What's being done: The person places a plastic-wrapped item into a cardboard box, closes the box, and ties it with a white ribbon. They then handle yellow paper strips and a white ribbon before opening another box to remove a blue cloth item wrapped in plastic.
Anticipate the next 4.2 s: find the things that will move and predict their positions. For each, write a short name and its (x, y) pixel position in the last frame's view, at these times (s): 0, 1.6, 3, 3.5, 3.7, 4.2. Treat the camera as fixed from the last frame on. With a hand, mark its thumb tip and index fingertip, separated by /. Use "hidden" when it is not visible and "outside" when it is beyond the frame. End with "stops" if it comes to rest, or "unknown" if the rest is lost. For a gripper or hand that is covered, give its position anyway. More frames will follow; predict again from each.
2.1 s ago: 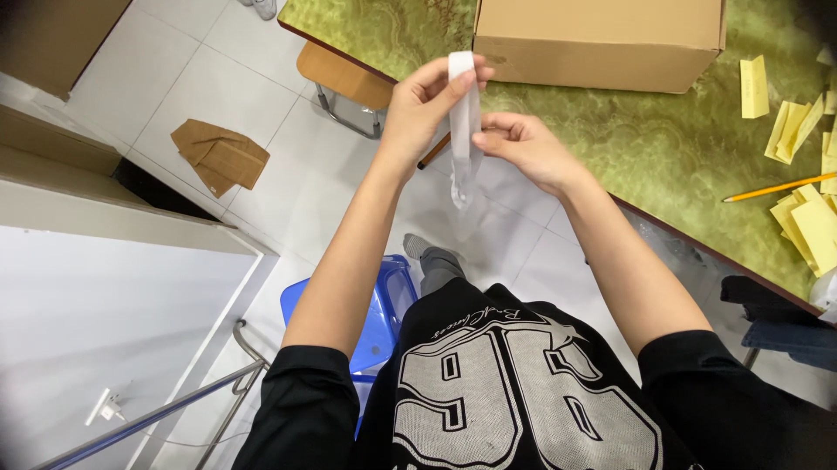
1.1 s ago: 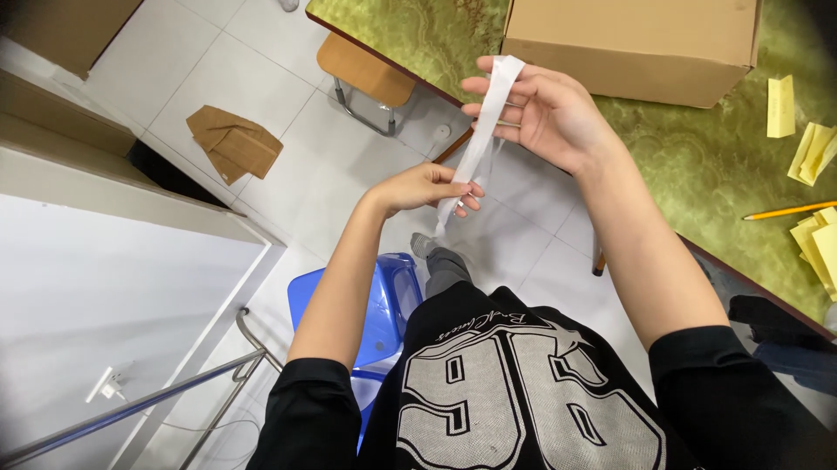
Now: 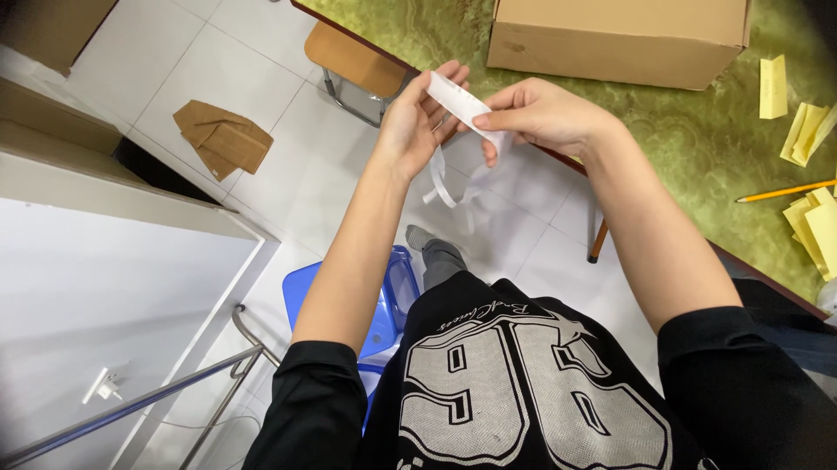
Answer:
white satin ribbon: (464, 115) (550, 75) (441, 102) (450, 120) (435, 122) (509, 135)
left hand: (431, 73)/(458, 63) (453, 212)/(464, 194) outside outside outside (383, 110)/(438, 151)
right hand: (472, 122)/(455, 131) outside (498, 138)/(458, 176) (471, 220)/(461, 221) (488, 219)/(477, 221) (503, 131)/(513, 139)

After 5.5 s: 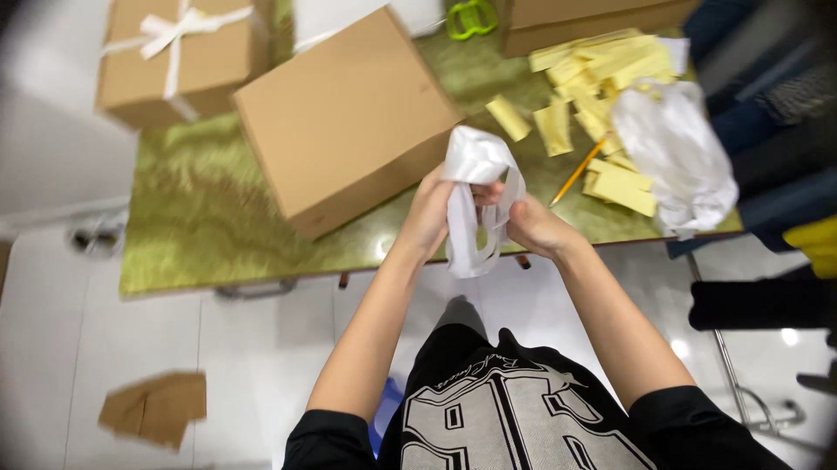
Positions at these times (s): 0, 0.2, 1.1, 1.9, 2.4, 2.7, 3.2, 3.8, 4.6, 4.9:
white satin ribbon: (477, 189) (509, 173) (655, 155) (640, 168) (659, 151) stops
plain cardboard box with hinged lid: (347, 120) (347, 120) (347, 120) (347, 120) (347, 120) (353, 122) (326, 162) (282, 198) (256, 171) (238, 145)
left hand: (473, 171)/(487, 154) (520, 142)/(529, 131) (680, 101)/(667, 108) (645, 94)/(634, 88) (468, 158)/(468, 156) (377, 233)/(379, 231) (294, 281)/(313, 288) (253, 301)/(280, 302) outside/(48, 152) (67, 100)/(93, 102)
right hand: (508, 203)/(480, 191) (523, 188)/(512, 175) (715, 112)/(703, 119) (715, 92)/(711, 92) (531, 88)/(522, 84) (435, 91)/(437, 73) (409, 132)/(405, 119) (337, 145)/(347, 149) (358, 155)/(368, 149) (350, 153)/(354, 146)

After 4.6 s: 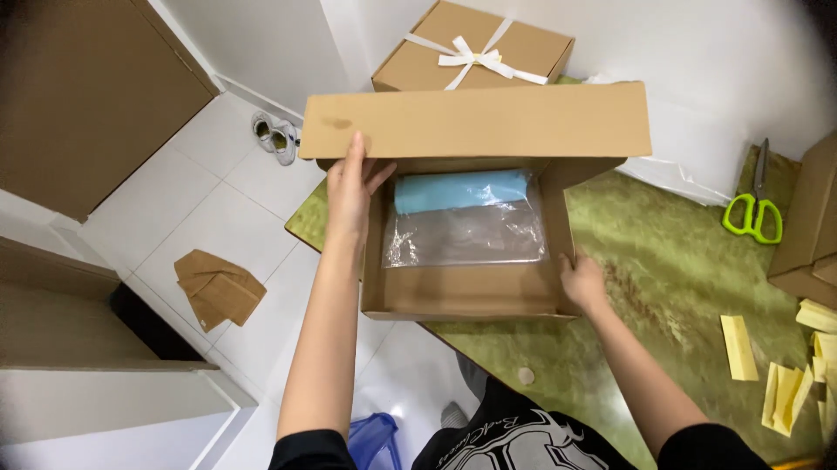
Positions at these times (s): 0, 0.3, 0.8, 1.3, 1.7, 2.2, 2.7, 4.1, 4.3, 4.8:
plain cardboard box with hinged lid: (471, 215) (472, 177) (468, 173) (457, 173) (460, 167) (458, 167) (477, 307) stops
clear plastic zip bag: (464, 228) (464, 228) (469, 219) (461, 220) (471, 208) (450, 216) (465, 264) (516, 391) (516, 399) (523, 392)
rolled light blue cloth: (460, 191) (460, 191) (460, 191) (453, 189) (454, 194) (450, 197) (446, 208) (456, 238) stops
left hand: (361, 130)/(382, 138) (419, 104)/(420, 102) (437, 247)/(412, 205) (403, 257)/(387, 211) (399, 206)/(378, 183) (381, 198)/(370, 181) (388, 249)/(373, 229) (449, 446)/(448, 452) (453, 451)/(452, 459) (449, 454)/(449, 463)
right hand: (558, 257)/(567, 254) (556, 253)/(560, 245) (558, 250)/(564, 230) (555, 254)/(548, 226) (541, 258)/(551, 220) (540, 261)/(550, 225) (542, 254)/(563, 229) outside/(470, 462) outside/(463, 460) (561, 408)/(551, 402)

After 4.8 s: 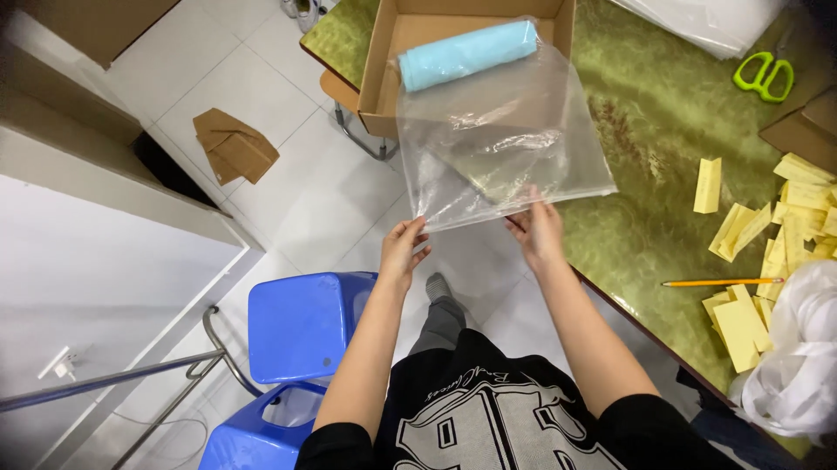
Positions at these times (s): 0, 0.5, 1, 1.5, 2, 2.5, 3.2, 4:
clear plastic zip bag: (497, 137) (497, 137) (507, 136) (517, 127) (506, 82) (495, 109) (480, 43) (440, 6)
rolled light blue cloth: (468, 55) (468, 55) (468, 55) (468, 55) (468, 55) (460, 48) outside outside
left hand: (425, 218)/(424, 228) (491, 221)/(494, 190) (469, 217)/(466, 178) (474, 176)/(479, 124) (446, 54)/(450, 85) (404, 40)/(397, 30) outside outside
right hand: (531, 184)/(523, 192) (600, 163)/(567, 162) (608, 165)/(584, 174) (541, 192)/(555, 185) (454, 84)/(450, 64) (454, 50)/(456, 82) outside/(430, 4) outside

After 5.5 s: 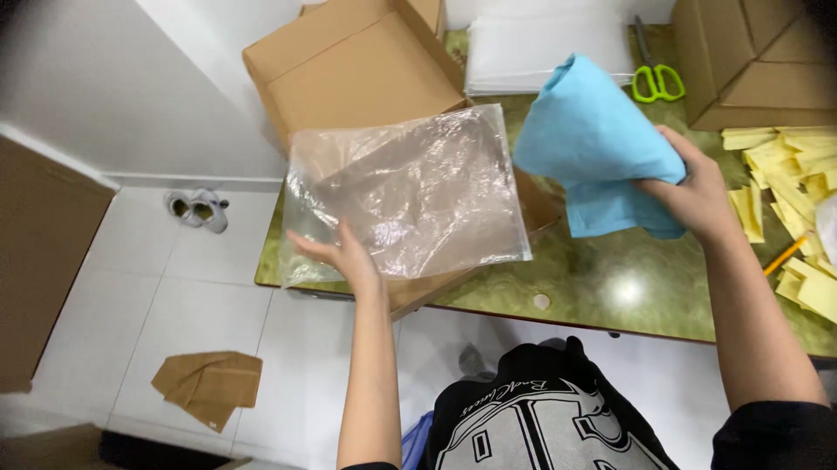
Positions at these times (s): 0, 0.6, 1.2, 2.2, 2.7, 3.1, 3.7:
clear plastic zip bag: (405, 196) (509, 223) (509, 223) hidden hidden hidden hidden
rolled light blue cloth: (602, 150) outside outside outside outside outside outside
left hand: (344, 222)/(284, 234) outside outside outside outside outside outside
right hand: (639, 184)/(647, 134) outside outside outside outside outside outside

